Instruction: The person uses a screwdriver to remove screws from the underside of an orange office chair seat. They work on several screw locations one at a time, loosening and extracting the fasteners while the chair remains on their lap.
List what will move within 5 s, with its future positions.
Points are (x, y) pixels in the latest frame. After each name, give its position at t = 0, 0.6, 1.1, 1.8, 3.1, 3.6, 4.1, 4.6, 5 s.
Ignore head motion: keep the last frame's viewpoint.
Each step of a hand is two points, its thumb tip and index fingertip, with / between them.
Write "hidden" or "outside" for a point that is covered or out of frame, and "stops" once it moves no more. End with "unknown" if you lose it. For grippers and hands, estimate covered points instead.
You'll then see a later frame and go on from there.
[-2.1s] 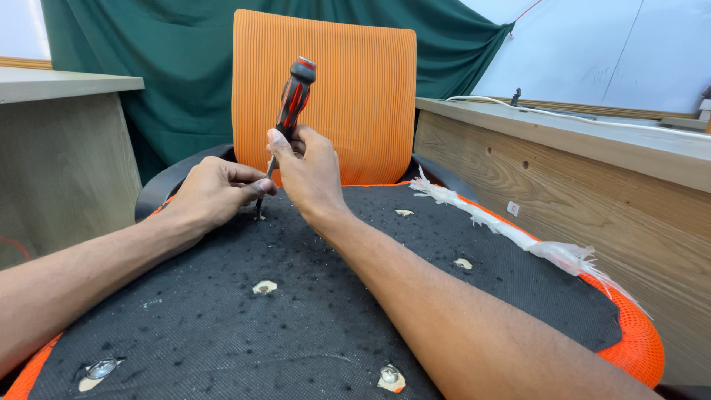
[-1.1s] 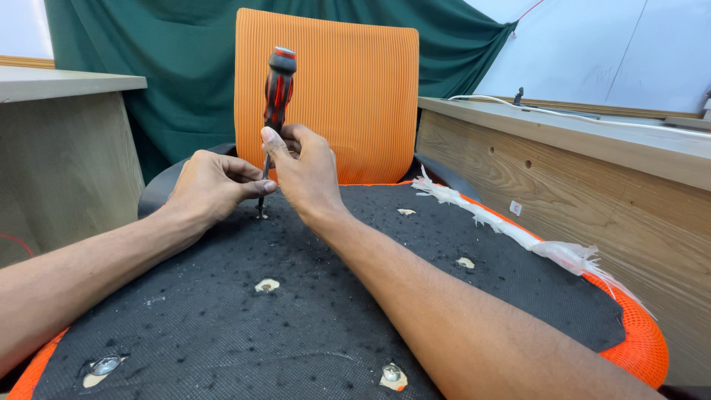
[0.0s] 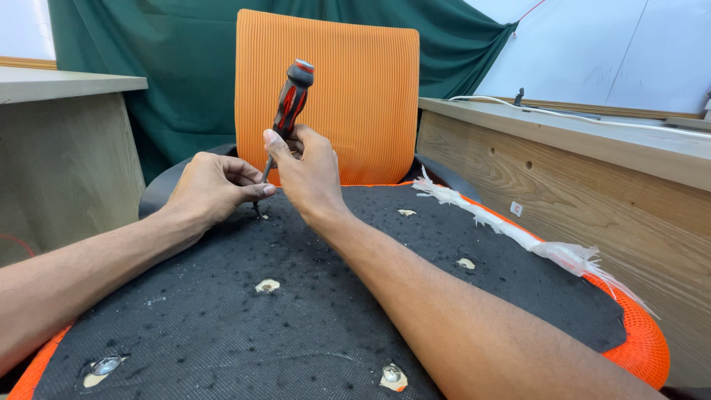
red and black screwdriver: (284, 120) (312, 121) (335, 121) (328, 128) (362, 124) (376, 127) (374, 115) (406, 112) (276, 134)
small black screw: (258, 210) (263, 210) (268, 209) (289, 228) (289, 228) (289, 228) (277, 222) (267, 216) (250, 217)
left hand: (272, 193)/(262, 190) (267, 217)/(261, 209) (273, 201)/(273, 194) (258, 210)/(261, 208) (216, 209)/(238, 207) (252, 209)/(261, 209) (292, 237)/(296, 223) (266, 219)/(275, 212) (227, 208)/(250, 192)
right hand: (267, 133)/(274, 143) (295, 126)/(299, 137) (321, 123)/(323, 139) (313, 131)/(317, 144) (346, 117)/(350, 131) (361, 122)/(370, 136) (357, 110)/(370, 124) (383, 108)/(399, 115) (257, 139)/(274, 133)

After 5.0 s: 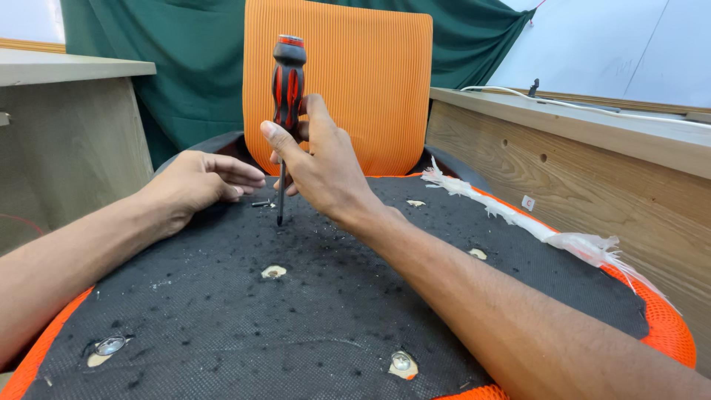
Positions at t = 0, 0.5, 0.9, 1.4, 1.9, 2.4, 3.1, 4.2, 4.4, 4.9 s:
red and black screwdriver: (286, 118) (306, 118) (248, 105) (202, 107) (194, 102) (193, 97) (192, 105) (195, 108) (184, 110) (187, 109)
left hand: (236, 194)/(259, 179) (162, 186)/(177, 157) (184, 182)/(202, 171) (191, 178)/(202, 168) (199, 172)/(199, 164) (197, 166)/(202, 163) (197, 165)/(207, 170) (198, 174)/(199, 176) (195, 173)/(198, 173) (193, 167)/(203, 171)
right hand: (267, 122)/(284, 117) (287, 121)/(300, 131) (225, 109)/(243, 114) (177, 117)/(202, 115) (171, 114)/(196, 112) (177, 92)/(201, 98) (169, 42)/(191, 38) (189, 55)/(180, 48) (159, 47)/(167, 34) (187, 54)/(173, 31)

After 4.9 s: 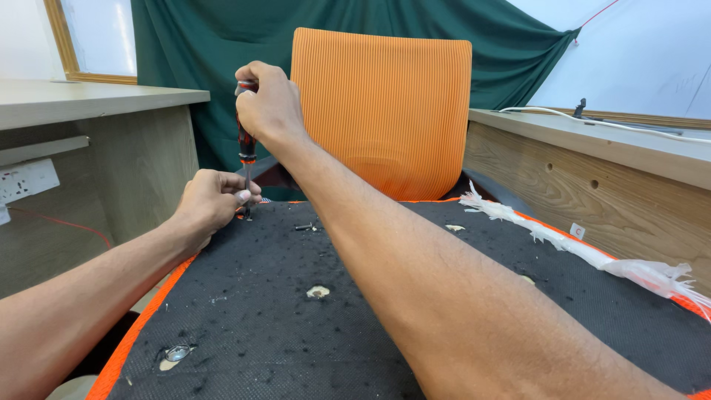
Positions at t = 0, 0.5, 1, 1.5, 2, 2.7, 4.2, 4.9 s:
red and black screwdriver: (247, 140) (242, 141) (251, 132) (253, 129) (261, 130) (252, 134) stops
left hand: (248, 192)/(256, 195) (253, 193)/(249, 186) (256, 184)/(266, 186) (257, 192)/(250, 190) (259, 192)/(251, 190) (258, 188)/(258, 182) (249, 188)/(243, 181) (250, 190)/(247, 185)
right hand: (250, 93)/(240, 74) (234, 109)/(247, 97) (247, 121)/(253, 118) (245, 128)/(253, 126) (248, 134)/(259, 136) (241, 144)/(250, 145) (237, 146)/(244, 160) (236, 142)/(242, 154)

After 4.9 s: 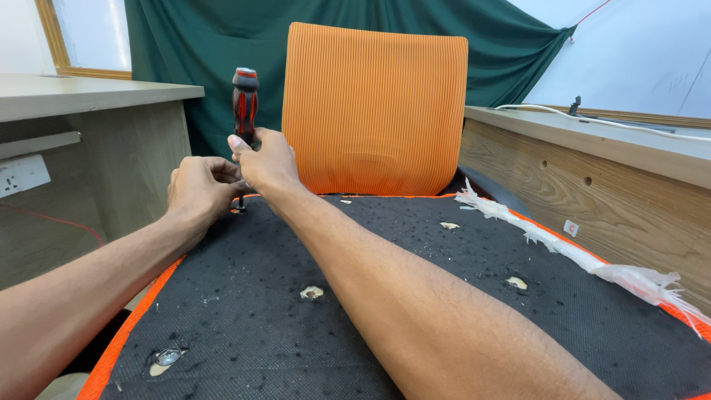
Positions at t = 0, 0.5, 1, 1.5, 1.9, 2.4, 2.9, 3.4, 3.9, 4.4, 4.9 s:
left hand: (246, 186)/(242, 180) (245, 182)/(240, 175) (245, 180)/(242, 175) (245, 180)/(241, 176) (244, 180)/(241, 175) (245, 180)/(239, 174) (246, 180)/(241, 174) (247, 179)/(241, 172) (246, 174)/(246, 165) (247, 172)/(248, 164) (248, 177)/(243, 176)

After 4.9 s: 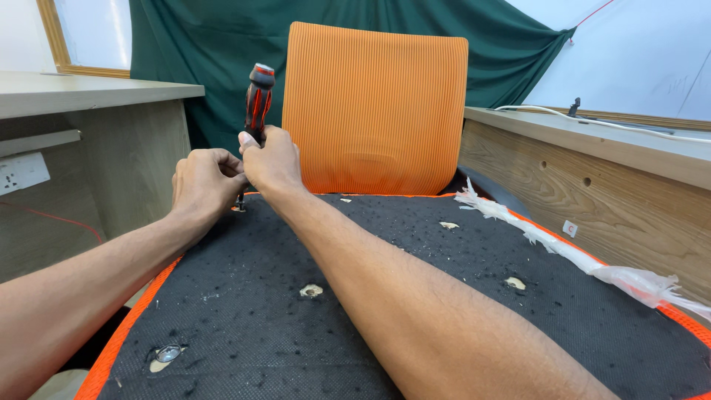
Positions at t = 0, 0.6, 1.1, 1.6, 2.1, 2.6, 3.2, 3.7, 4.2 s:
left hand: (247, 175)/(243, 174) (246, 175)/(240, 173) (246, 175)/(244, 164) (247, 172)/(245, 162) (247, 171)/(245, 161) (246, 168)/(248, 158) (245, 172)/(248, 161) (246, 176)/(238, 171) (244, 176)/(240, 165)

